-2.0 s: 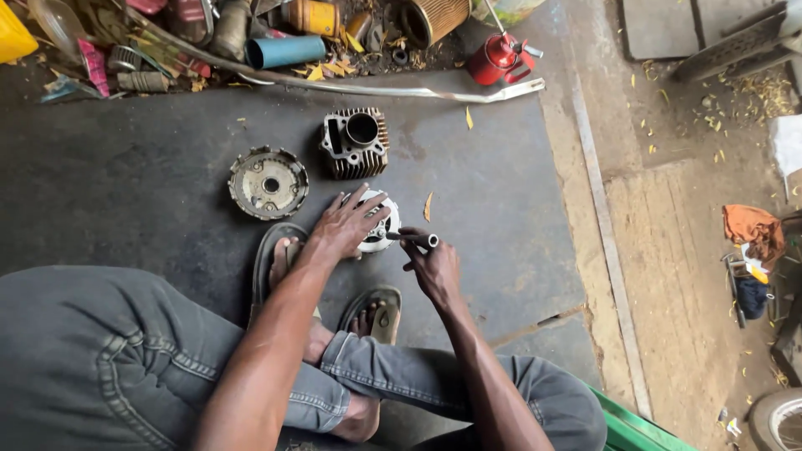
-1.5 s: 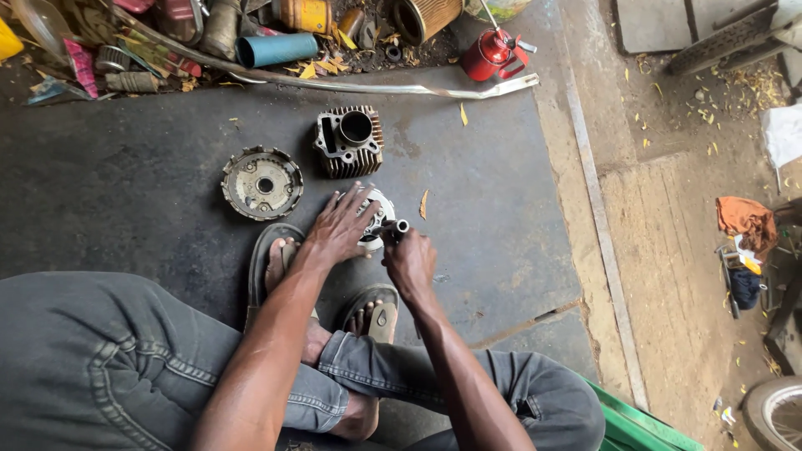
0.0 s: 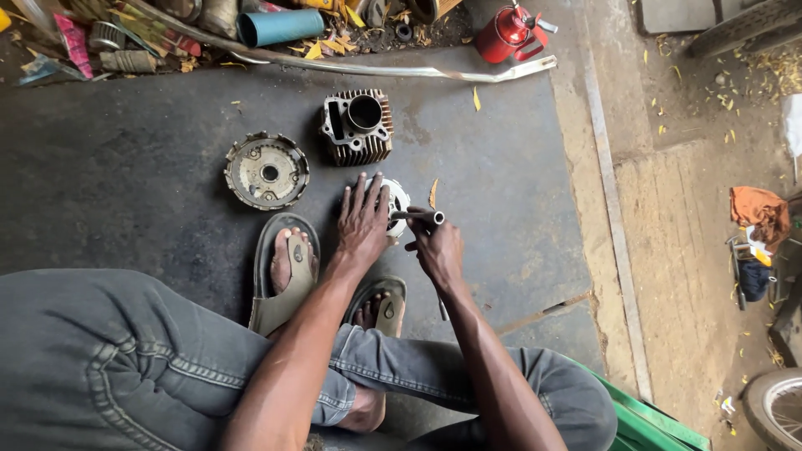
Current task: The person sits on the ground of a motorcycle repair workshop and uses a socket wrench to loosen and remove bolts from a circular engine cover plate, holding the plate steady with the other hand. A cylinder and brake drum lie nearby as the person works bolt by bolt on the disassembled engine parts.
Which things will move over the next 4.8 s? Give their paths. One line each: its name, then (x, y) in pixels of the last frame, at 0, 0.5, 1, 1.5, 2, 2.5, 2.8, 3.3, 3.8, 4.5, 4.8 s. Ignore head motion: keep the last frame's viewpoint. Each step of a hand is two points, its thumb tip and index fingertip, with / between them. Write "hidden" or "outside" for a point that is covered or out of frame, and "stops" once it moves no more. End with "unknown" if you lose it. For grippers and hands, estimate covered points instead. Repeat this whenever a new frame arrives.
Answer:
three-way metal socket wrench: (421, 217) (411, 214) (416, 226) (434, 220) (423, 216) (418, 219) (416, 230) (439, 222) (418, 229) (416, 242) (438, 224)
left hand: (394, 243)/(385, 185) (389, 237)/(383, 179) (377, 224)/(400, 196) (396, 249)/(395, 180) (390, 247)/(387, 188) (381, 247)/(395, 193) (379, 243)/(400, 196) (396, 257)/(394, 191) (379, 255)/(394, 200) (363, 226)/(405, 209) (398, 249)/(396, 186)
right hand: (410, 219)/(410, 209) (401, 211)/(399, 220) (427, 222)/(395, 222) (423, 227)/(417, 213) (413, 221)/(414, 210) (413, 227)/(405, 219) (429, 225)/(401, 226) (431, 229)/(418, 216) (409, 232)/(406, 220) (424, 242)/(404, 244) (425, 226)/(423, 213)

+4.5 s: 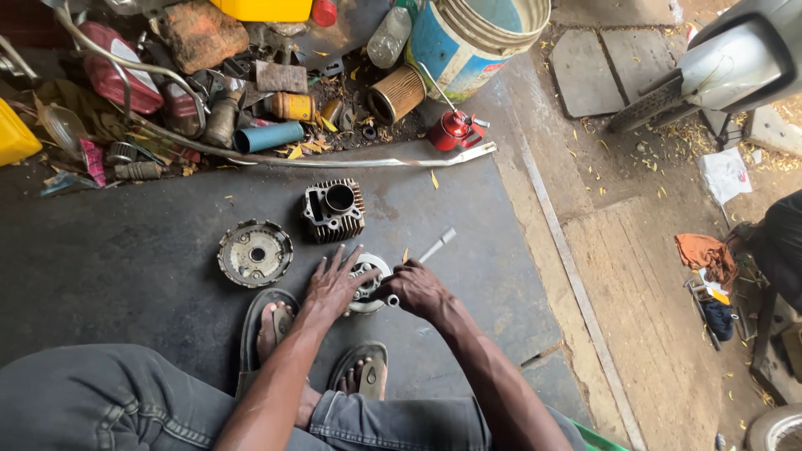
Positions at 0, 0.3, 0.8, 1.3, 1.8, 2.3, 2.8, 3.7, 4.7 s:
three-way metal socket wrench: (388, 296) (407, 276) (399, 280) (392, 279) (399, 295) (408, 293) (394, 277) (407, 289) (387, 284)
left hand: (340, 286)/(378, 267) (373, 304)/(367, 245) (374, 304)/(367, 254) (371, 314)/(372, 256) (350, 284)/(388, 278) (371, 318)/(373, 261) (372, 315)/(371, 258) (376, 310)/(383, 258) (365, 309)/(369, 254)
right hand: (396, 295)/(378, 298) (395, 279)/(392, 268) (387, 280)/(388, 275) (384, 282)/(380, 276) (413, 299)/(381, 291) (396, 294)/(394, 284) (386, 280)/(385, 287) (396, 287)/(388, 280) (378, 283)/(377, 284)

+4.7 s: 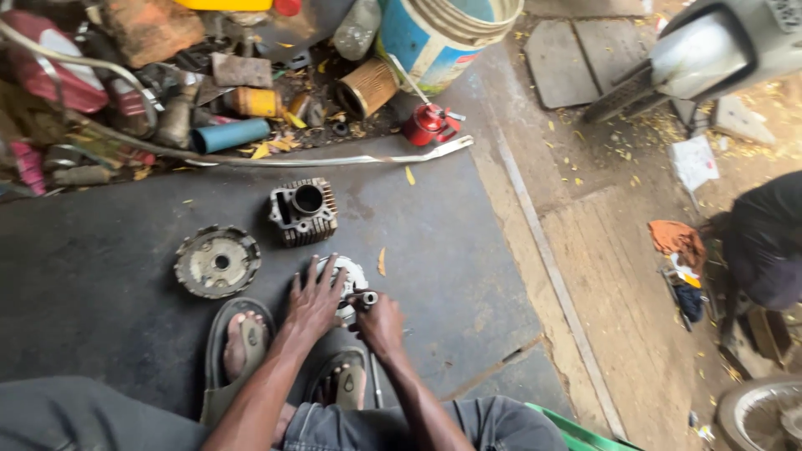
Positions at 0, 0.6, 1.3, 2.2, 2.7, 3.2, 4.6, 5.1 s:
three-way metal socket wrench: (362, 299) (356, 310) (384, 304) (374, 304) (410, 289) (382, 296) (377, 299) (379, 310)
left hand: (341, 327)/(343, 269) (324, 300)/(359, 277) (354, 326)/(352, 271) (350, 328)/(361, 272) (360, 332)/(362, 268) (363, 323)/(355, 271) (349, 328)/(359, 273) (339, 297)/(365, 285)
right hand: (352, 300)/(352, 300) (362, 308)/(351, 308) (375, 306)/(374, 294) (373, 318)/(380, 316) (394, 302)/(390, 289) (374, 296)/(372, 291) (373, 302)/(363, 293) (387, 316)/(363, 319)

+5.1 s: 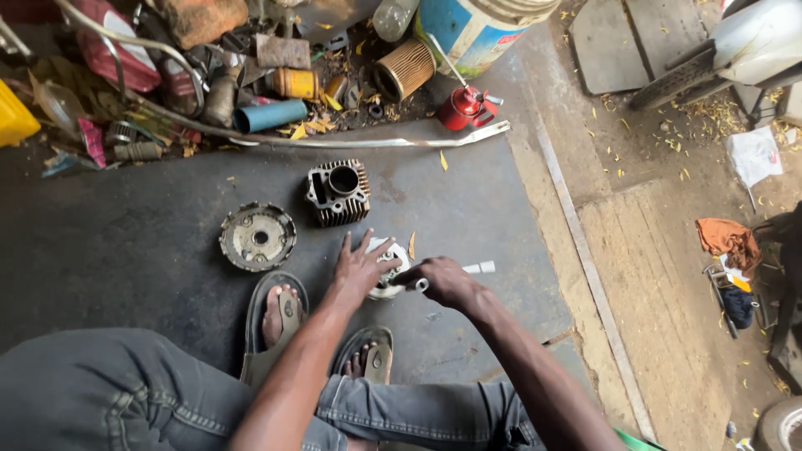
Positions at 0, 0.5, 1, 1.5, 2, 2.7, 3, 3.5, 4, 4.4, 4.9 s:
three-way metal socket wrench: (415, 282) (418, 280) (417, 284) (430, 275) (413, 268) (438, 270) (424, 270) (421, 270) (437, 289) (436, 277) (421, 273)
left hand: (375, 269)/(400, 258) (387, 303)/(388, 250) (377, 277)/(398, 251) (391, 304)/(398, 242) (389, 291)/(395, 245) (395, 301)/(400, 240) (398, 294)/(396, 244) (392, 281)/(398, 244) (384, 271)/(406, 264) (401, 292)/(395, 248) (390, 280)/(397, 249)
right hand: (423, 288)/(399, 290) (406, 281)/(403, 270) (416, 276)/(397, 271) (418, 278)/(415, 267) (408, 272)/(406, 266) (427, 275)/(422, 261) (412, 272)/(410, 264) (415, 273)/(407, 264) (434, 305)/(422, 302) (424, 284)/(419, 271) (418, 279)/(410, 268)

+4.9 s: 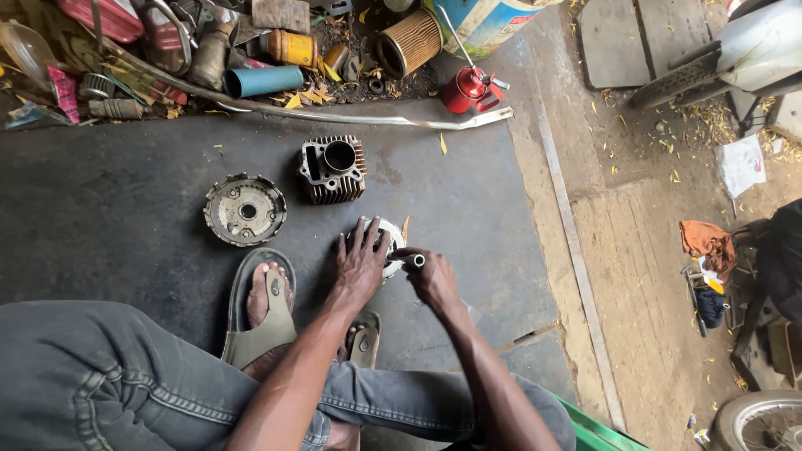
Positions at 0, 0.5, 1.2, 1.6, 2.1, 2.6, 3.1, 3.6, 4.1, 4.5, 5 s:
three-way metal socket wrench: (410, 259) (423, 269) (399, 258) (401, 257) (400, 272) (414, 276) (390, 257) (395, 274) (404, 260) (394, 250) (390, 252)
round silver clutch plate: (377, 249) (371, 249) (372, 247) (372, 244) (375, 250) (366, 256) (360, 254) (369, 257) (364, 250) stops
left hand: (376, 264)/(386, 233) (352, 273)/(392, 236) (367, 281)/(386, 231) (371, 277)/(387, 230) (368, 253)/(394, 246) (369, 296)/(379, 238) (360, 292)/(367, 234) (351, 262)/(387, 245) (367, 282)/(369, 228) stops
right hand: (407, 266)/(399, 254) (415, 278)/(406, 260) (391, 263)/(389, 252) (395, 261)/(392, 250) (401, 273)/(384, 273) (404, 282)/(399, 265) (380, 265)/(379, 254) (398, 278)/(378, 274) (393, 267)/(389, 253) (381, 253)/(384, 249) (383, 252)/(381, 251)

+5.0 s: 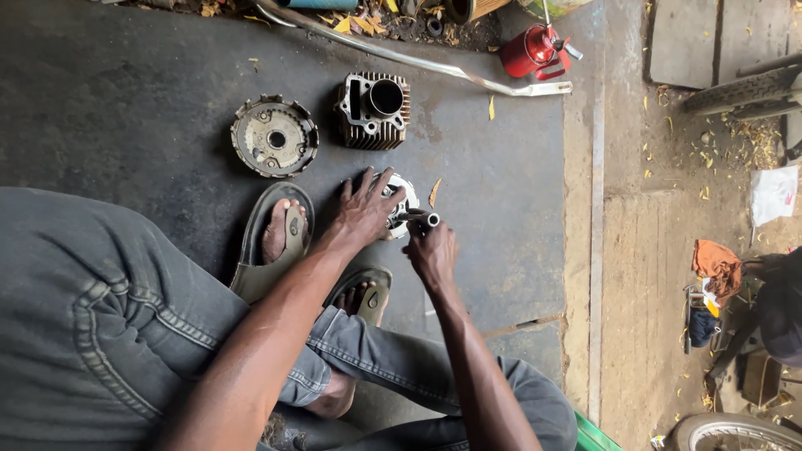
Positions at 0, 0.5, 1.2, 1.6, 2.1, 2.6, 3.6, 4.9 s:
three-way metal socket wrench: (420, 218) (448, 231) (432, 234) (424, 216) (422, 232) (445, 221) (416, 213) (492, 265)
right hand: (413, 217)/(410, 215) (439, 236)/(418, 221) (417, 237)/(418, 221) (412, 221)/(412, 213) (420, 229)/(402, 221) (429, 225)/(427, 213) (406, 216)/(405, 207) (496, 303)/(473, 241)

